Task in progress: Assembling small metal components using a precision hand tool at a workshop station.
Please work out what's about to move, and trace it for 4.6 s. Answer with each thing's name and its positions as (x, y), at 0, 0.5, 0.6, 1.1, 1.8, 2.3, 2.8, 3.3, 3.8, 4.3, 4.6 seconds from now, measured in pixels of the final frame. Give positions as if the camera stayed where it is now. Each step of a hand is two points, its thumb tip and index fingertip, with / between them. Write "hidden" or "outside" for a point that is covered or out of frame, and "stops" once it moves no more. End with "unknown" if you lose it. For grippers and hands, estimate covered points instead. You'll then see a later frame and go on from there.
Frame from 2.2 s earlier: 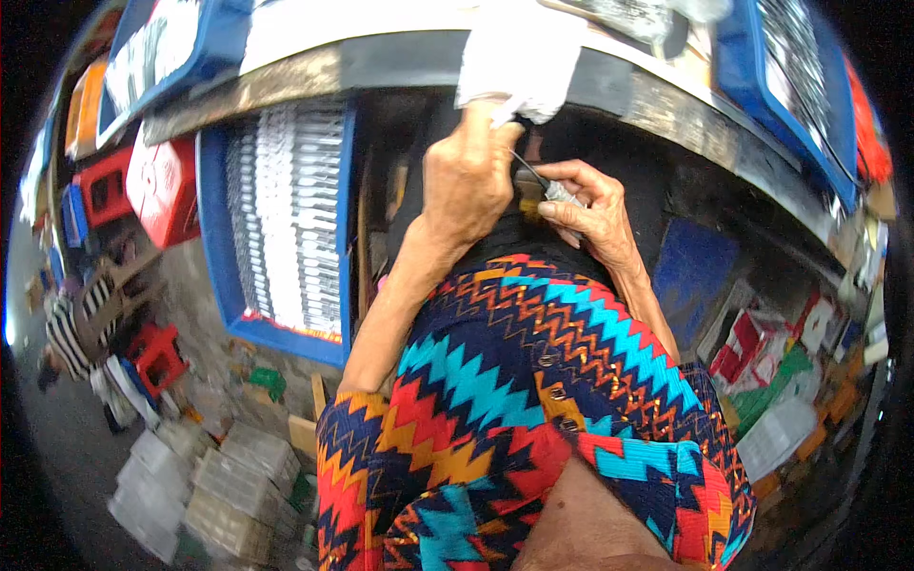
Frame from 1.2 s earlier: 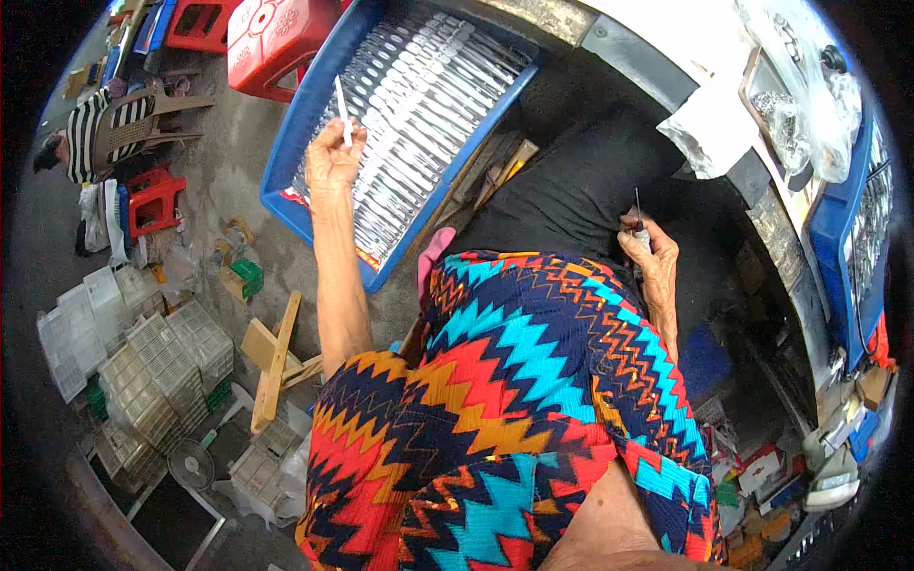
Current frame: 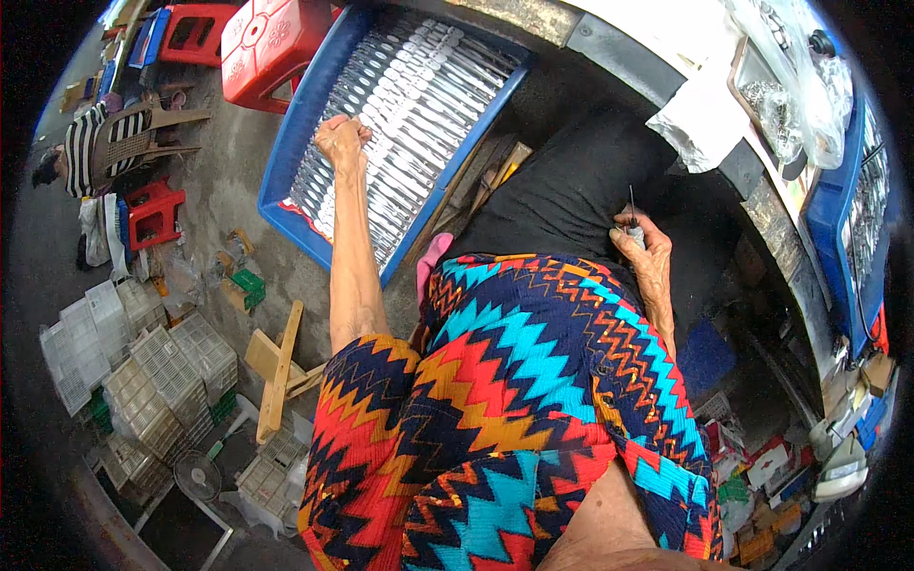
hand tool with grey wrapped handle: (634, 227) (626, 230) (628, 232) (624, 223) (625, 232) (614, 248) (666, 256) (695, 225) stops
slim metal component with white end: hidden outside outside outside (697, 78) (670, 147) stops
left hand: (357, 117)/(347, 115) (487, 49)/(490, 33) (565, 19)/(575, 7) outside (679, 83)/(698, 70) (666, 154)/(664, 158) (668, 149)/(664, 156) (665, 150)/(665, 160) (666, 150)/(661, 156) (663, 153)/(656, 154) (652, 162)/(661, 149)
right hand: (615, 236)/(618, 224) (612, 240)/(614, 229) (612, 240)/(613, 229) (609, 234)/(609, 223) (616, 252)/(617, 229) (614, 263)/(612, 251) (653, 271)/(665, 240) (681, 243)/(697, 207) stops

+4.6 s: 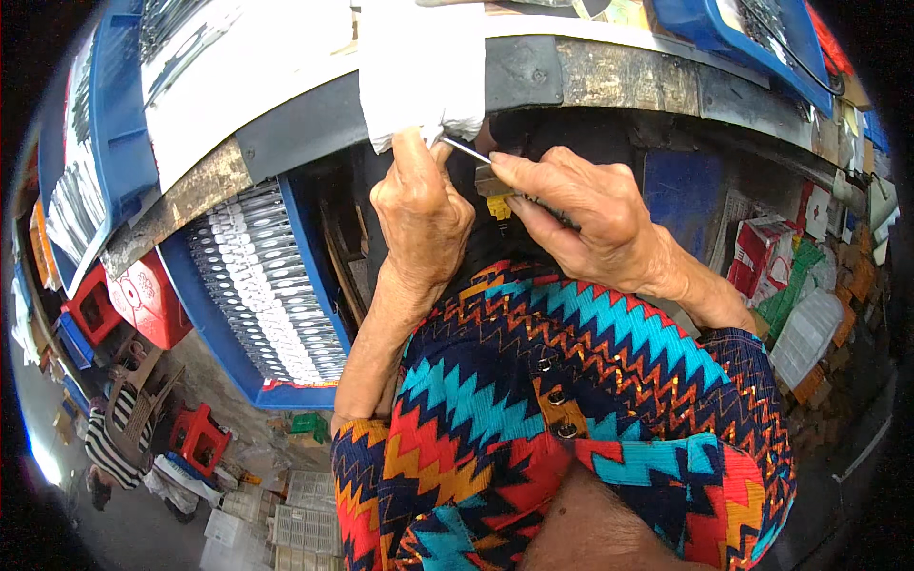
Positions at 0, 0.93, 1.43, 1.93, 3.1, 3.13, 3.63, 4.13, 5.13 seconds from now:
hand tool with grey wrapped handle: (514, 180) (494, 167) (508, 181) (517, 189) (497, 166) (499, 169) (508, 160) (515, 174) (503, 159)
slim metal component with white end: (431, 136) (413, 129) (421, 131) (417, 133) (412, 122) (412, 121) (428, 117) (437, 117) (428, 106)
left hand: (436, 151)/(427, 135) (416, 130)/(410, 143) (421, 134)/(415, 141) (420, 139)/(412, 135) (412, 126)/(406, 130) (413, 124)/(406, 127) (436, 124)/(420, 126) (440, 128)/(430, 127) (434, 113)/(421, 111)
right hand: (524, 203)/(504, 162) (488, 193)/(485, 163) (502, 194)/(487, 176) (514, 169)/(483, 161) (495, 182)/(478, 153) (498, 181)/(482, 152) (516, 194)/(490, 148) (512, 198)/(495, 166) (490, 173)/(488, 150)

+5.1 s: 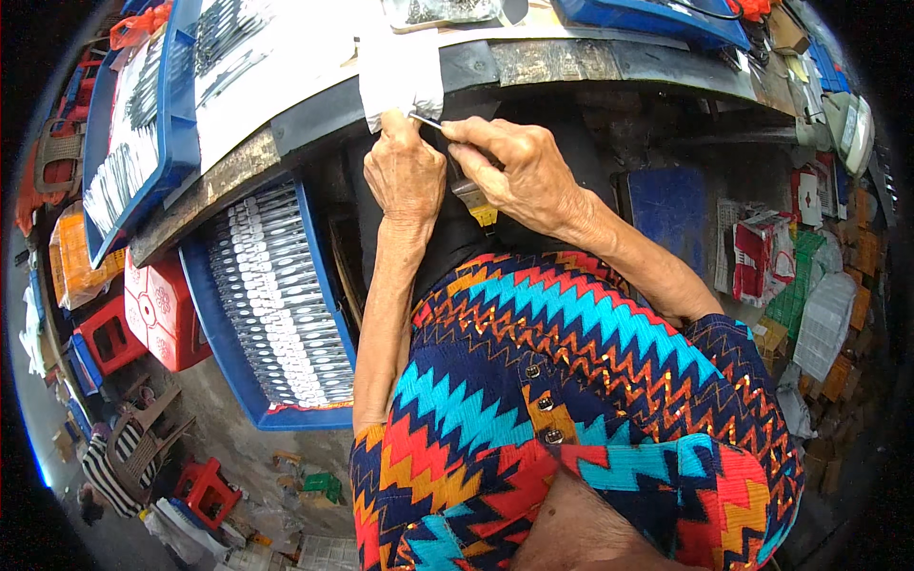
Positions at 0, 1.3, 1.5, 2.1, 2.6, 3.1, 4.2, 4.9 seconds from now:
hand tool with grey wrapped handle: (466, 141) (471, 147) (471, 144) (450, 133) (469, 143) (479, 144) (477, 212) (477, 212)
slim metal component with white end: (408, 113) (400, 114) (398, 116) (401, 118) (400, 122) (401, 116) (256, 338) (285, 317)
left hand: (416, 123)/(406, 123) (406, 119)/(400, 127) (404, 123)/(398, 130) (408, 129)/(401, 124) (408, 133)/(401, 130) (406, 134)/(410, 129) (252, 329)/(250, 330) (280, 311)/(279, 314)
right hand: (457, 153)/(453, 137) (468, 147)/(452, 140) (464, 146)/(446, 133) (470, 158)/(453, 128) (460, 157)/(448, 142) (466, 143)/(447, 132) (481, 217)/(469, 210) (479, 219)/(471, 212)

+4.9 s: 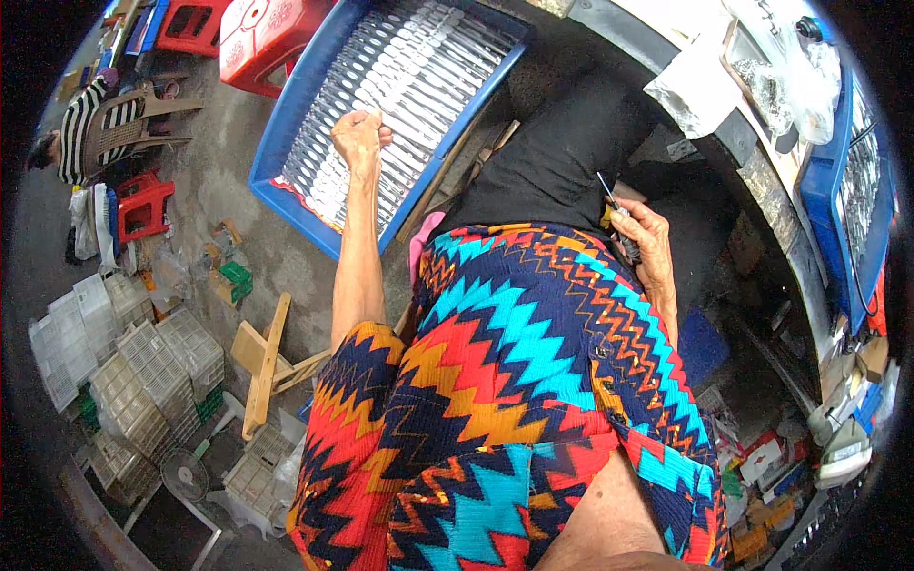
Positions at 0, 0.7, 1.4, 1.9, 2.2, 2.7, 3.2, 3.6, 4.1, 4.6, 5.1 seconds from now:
hand tool with grey wrapped handle: (617, 210) (617, 210) (612, 210) (616, 211) (616, 216) (611, 217) (614, 217) (612, 217) (648, 230) (694, 188) (696, 184)
slim metal component with white end: hidden hidden hidden outside outside outside hidden (773, 139) (747, 126) (741, 124) (737, 124)
left hand: (377, 113)/(372, 115) (379, 113)/(373, 114) (380, 119)/(372, 116) outside outside outside outside (678, 126)/(675, 128) (668, 122)/(667, 128) (665, 122)/(665, 128) (661, 120)/(653, 125)
right hand: (616, 216)/(610, 205) (616, 218)/(609, 207) (612, 218)/(606, 206) (620, 217)/(611, 211) (615, 222)/(606, 225) (609, 226)/(607, 225) (612, 223)/(612, 223) (607, 227)/(608, 227) (646, 242)/(643, 233) (687, 202)/(692, 182) (692, 197)/(688, 181)

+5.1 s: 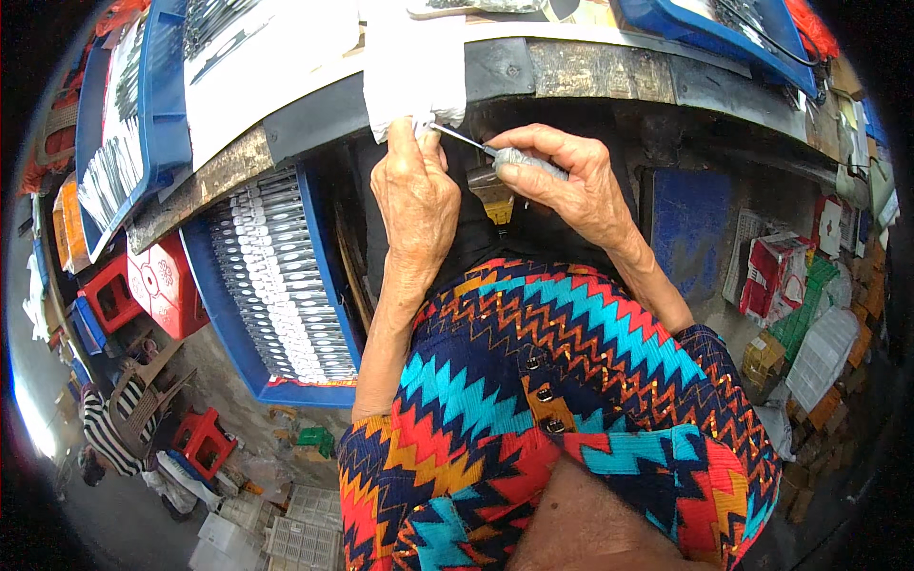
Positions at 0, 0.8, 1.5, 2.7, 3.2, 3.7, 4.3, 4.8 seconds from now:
hand tool with grey wrapped handle: (503, 156) (506, 154) (498, 158) (494, 180) (521, 188) (507, 160) (514, 170) (532, 179)
slim metal component with white end: (424, 124) (416, 120) (425, 118) (480, 132) (494, 119) (527, 114) (475, 113) (458, 130)
left hand: (426, 129)/(428, 137) (434, 141)/(422, 127) (438, 143)/(428, 133) (438, 153)/(426, 161) (428, 139)/(418, 146) (419, 125)/(409, 130) (437, 150)/(433, 153) (454, 146)/(448, 127)
right hand: (505, 177)/(496, 157) (517, 180)/(497, 141) (505, 190)/(493, 153) (497, 212)/(490, 180) (512, 190)/(493, 171) (505, 189)/(510, 165) (516, 201)/(516, 180) (530, 193)/(516, 170)

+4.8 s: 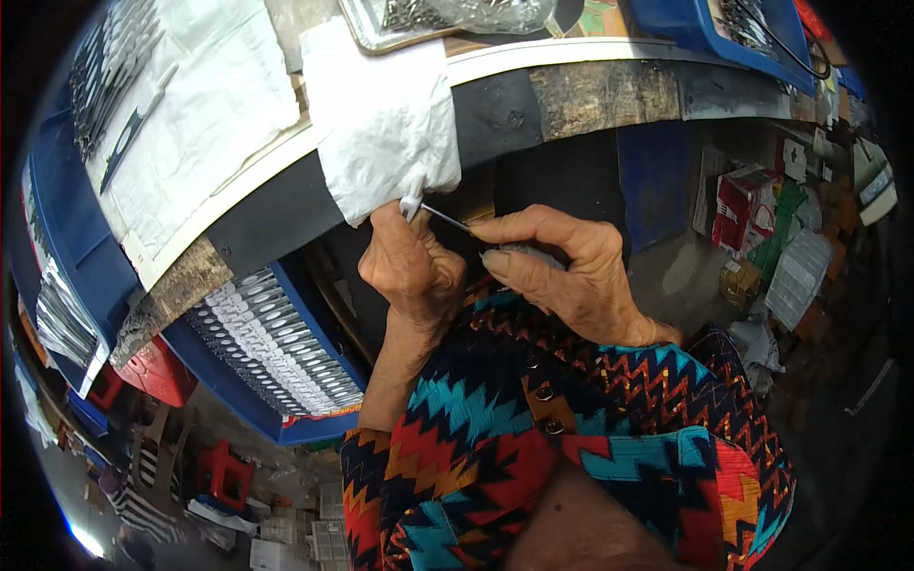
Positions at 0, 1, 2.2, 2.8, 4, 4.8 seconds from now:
hand tool with grey wrapped handle: (497, 247) (467, 215) (467, 230) (455, 214) (446, 219) (449, 209)
slim metal component with white end: (411, 204) (376, 178) (375, 173) (364, 175) (386, 172) (366, 152)
left hand: (408, 205)/(398, 187) (383, 181)/(368, 173) (382, 183)/(368, 171) (369, 178)/(363, 175) (394, 184)/(381, 182) (379, 162)/(359, 161)
right hand: (497, 265)/(479, 236) (473, 223)/(455, 209) (467, 226)/(434, 209) (456, 237)/(431, 200) (473, 242)/(434, 214) (458, 227)/(447, 202)

